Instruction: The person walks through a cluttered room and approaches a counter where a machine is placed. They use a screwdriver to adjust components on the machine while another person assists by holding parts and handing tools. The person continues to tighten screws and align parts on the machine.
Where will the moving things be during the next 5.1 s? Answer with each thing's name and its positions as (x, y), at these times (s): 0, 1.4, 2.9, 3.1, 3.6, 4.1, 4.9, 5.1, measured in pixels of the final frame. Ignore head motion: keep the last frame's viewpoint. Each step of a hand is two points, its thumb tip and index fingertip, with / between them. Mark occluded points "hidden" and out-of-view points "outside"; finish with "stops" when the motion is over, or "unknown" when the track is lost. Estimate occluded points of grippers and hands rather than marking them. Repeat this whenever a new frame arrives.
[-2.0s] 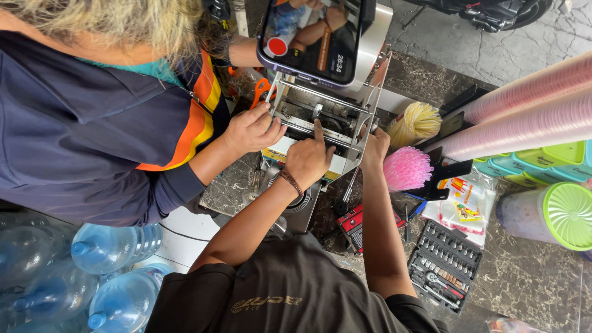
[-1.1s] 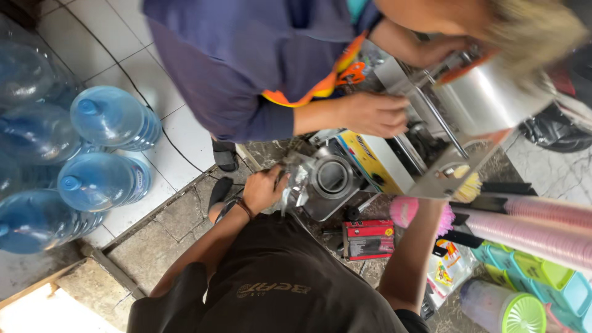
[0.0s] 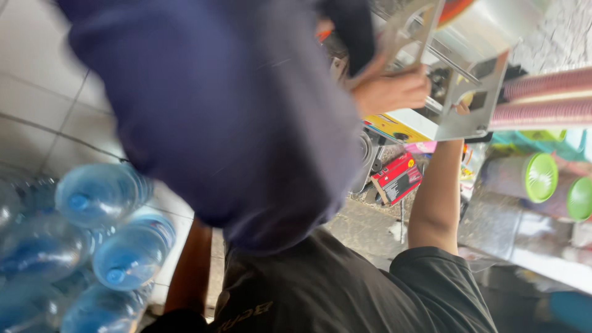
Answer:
red and black cardboard tool box: (397, 179) (397, 179) (397, 179) (397, 179) (397, 179) (397, 179) (386, 190) (417, 200)
small dark metal cam part: hidden hidden (330, 104) hidden hidden hidden (329, 129) (326, 148)
left hand: (232, 168)/(235, 156) (271, 187)/(265, 187) (340, 105)/(341, 96) (340, 108)/(339, 98) (347, 103)/(338, 82) (353, 111)/(337, 93) (337, 138)/(309, 120) (360, 168)/(353, 152)
right hand: (441, 87)/(443, 85) (430, 115)/(429, 105) (422, 121)/(423, 115) (416, 113)/(413, 108) (415, 101)/(408, 98) (413, 97)/(406, 95) (374, 209)/(373, 214) (401, 226)/(401, 230)

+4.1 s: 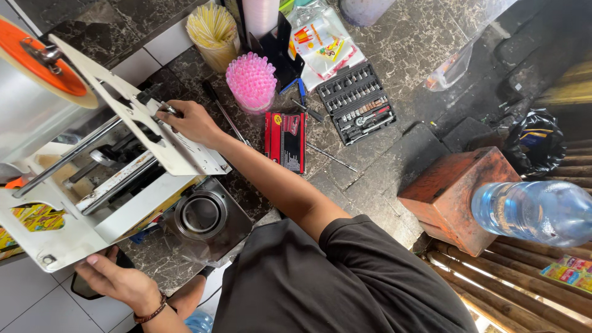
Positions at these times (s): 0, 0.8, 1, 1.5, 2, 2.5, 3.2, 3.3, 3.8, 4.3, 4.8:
red and black cardboard tool box: (285, 142) (287, 147) (309, 131) (346, 117) (277, 137) stops
small dark metal cam part: hidden (128, 253) (153, 258) (207, 268) (249, 275) hidden hidden hidden outside hidden hidden
left hand: (88, 256)/(78, 242) (136, 255)/(102, 278) (187, 239)/(149, 258) (281, 223)/(276, 213) (252, 269)/(249, 265) (211, 299)/(207, 300) outside outside outside outside outside
right hand: (157, 115)/(161, 109) (303, 166)/(310, 167) (332, 153)/(336, 155) (360, 148)/(361, 147) (344, 123)/(363, 102) (312, 147)/(317, 133) (240, 230)/(242, 212) (246, 202)/(258, 187) (223, 293)/(228, 281) (68, 327)/(71, 310) (117, 315)/(123, 299)

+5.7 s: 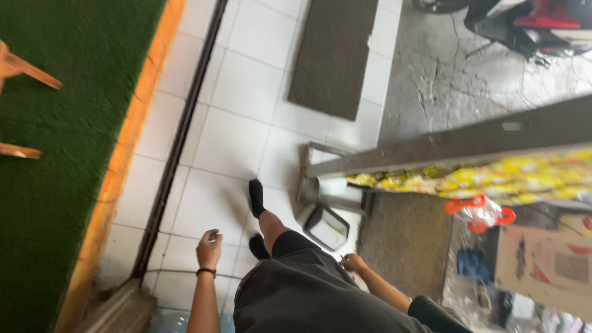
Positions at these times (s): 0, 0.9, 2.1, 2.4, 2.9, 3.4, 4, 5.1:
small dark metal cam part: (214, 236) outside (387, 146) (426, 220) (446, 303) hidden hidden outside
short silver metal pin: (344, 260) hidden (247, 331) outside hidden hidden hidden outside
left hand: (225, 227)/(222, 222) outside (383, 147)/(390, 148) (424, 223)/(427, 225) (451, 309)/(446, 302) (460, 287)/(459, 276) (459, 308)/(467, 303) outside
right hand: (334, 258)/(336, 258) (313, 153)/(316, 157) (252, 325)/(244, 323) (279, 329)/(272, 327) outside outside outside outside

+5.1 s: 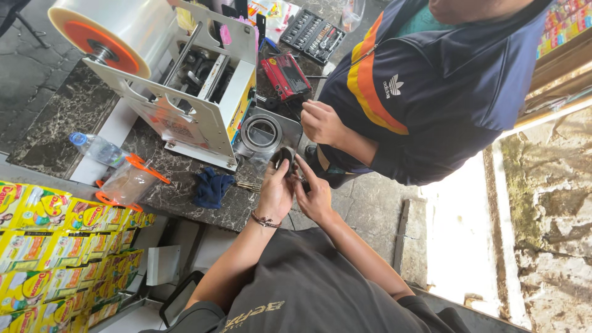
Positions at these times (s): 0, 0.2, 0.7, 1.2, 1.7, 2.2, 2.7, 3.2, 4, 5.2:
small dark metal cam part: (283, 160) (286, 158) (297, 161) (296, 183) (248, 217) (236, 200) (235, 203) (257, 179) (285, 152) (167, 158)
short silver metal pin: (298, 174) (300, 174) (312, 174) (312, 178) hidden hidden hidden (336, 187) (295, 139) (255, 48)
left hand: (285, 161)/(287, 155) (292, 160)/(287, 155) (302, 162)/(296, 155) (305, 188)/(297, 179) (254, 214)/(246, 210) (242, 205)/(229, 198) (247, 212)/(238, 208) (262, 170)/(257, 170) (294, 142)/(290, 141) (171, 145)/(168, 145)
right hand: (295, 181)/(298, 154) (296, 181)/(301, 154) (302, 181)/(310, 147) (307, 181)/(307, 171) (309, 233)/(310, 228) (256, 172)/(247, 145) (348, 250)/(348, 246) (333, 189)/(335, 191) (303, 134)/(299, 137) (250, 56)/(251, 61)

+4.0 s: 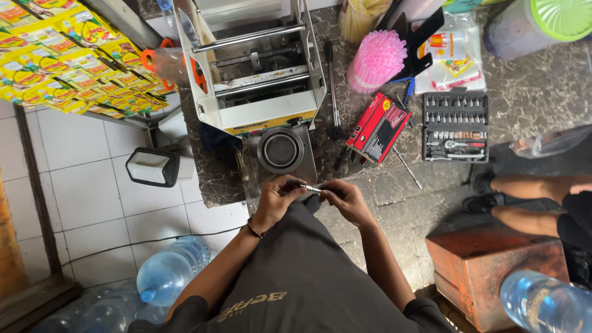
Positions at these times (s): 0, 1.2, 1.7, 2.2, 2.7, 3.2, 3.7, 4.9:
small dark metal cam part: (289, 188) (202, 89) (210, 83) (213, 89) (214, 90) (215, 91) (216, 93) hidden
short silver metal pin: (312, 189) (381, 86) hidden hidden hidden hidden hidden (359, 140)
left hand: (305, 190)/(305, 185) (214, 84)/(216, 80) (222, 76)/(223, 69) (226, 81)/(226, 75) (227, 82)/(228, 75) (228, 82)/(229, 76) (228, 85)/(229, 79) (231, 178)/(228, 165)
right hand: (324, 192)/(320, 189) (369, 87)/(366, 91) (344, 59)/(343, 64) (345, 64)/(344, 71) (346, 63)/(343, 66) (347, 61)/(343, 65) (347, 58)/(345, 59) (348, 125)/(358, 126)

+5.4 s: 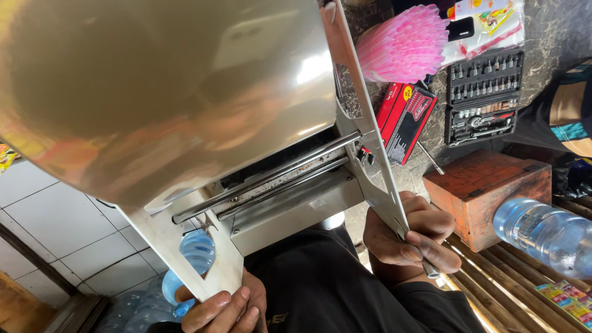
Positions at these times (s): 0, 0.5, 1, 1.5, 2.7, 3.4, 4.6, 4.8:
short silver metal pin: (429, 267) (432, 263) (433, 260) (437, 251) hidden (364, 81) hidden hidden
left hand: outside/(253, 302) (267, 330)/(255, 298) (276, 332)/(258, 301) (266, 301)/(262, 299) (287, 305)/(269, 292) (285, 310)/(266, 290) (297, 282)/(275, 270) (298, 276)/(274, 264)
right hand: (406, 251)/(417, 234) (417, 247)/(424, 231) (420, 247)/(425, 228) (423, 226)/(430, 215) (351, 112)/(349, 92) (351, 113)/(354, 113) (355, 87)/(351, 86) (352, 82)/(347, 85)

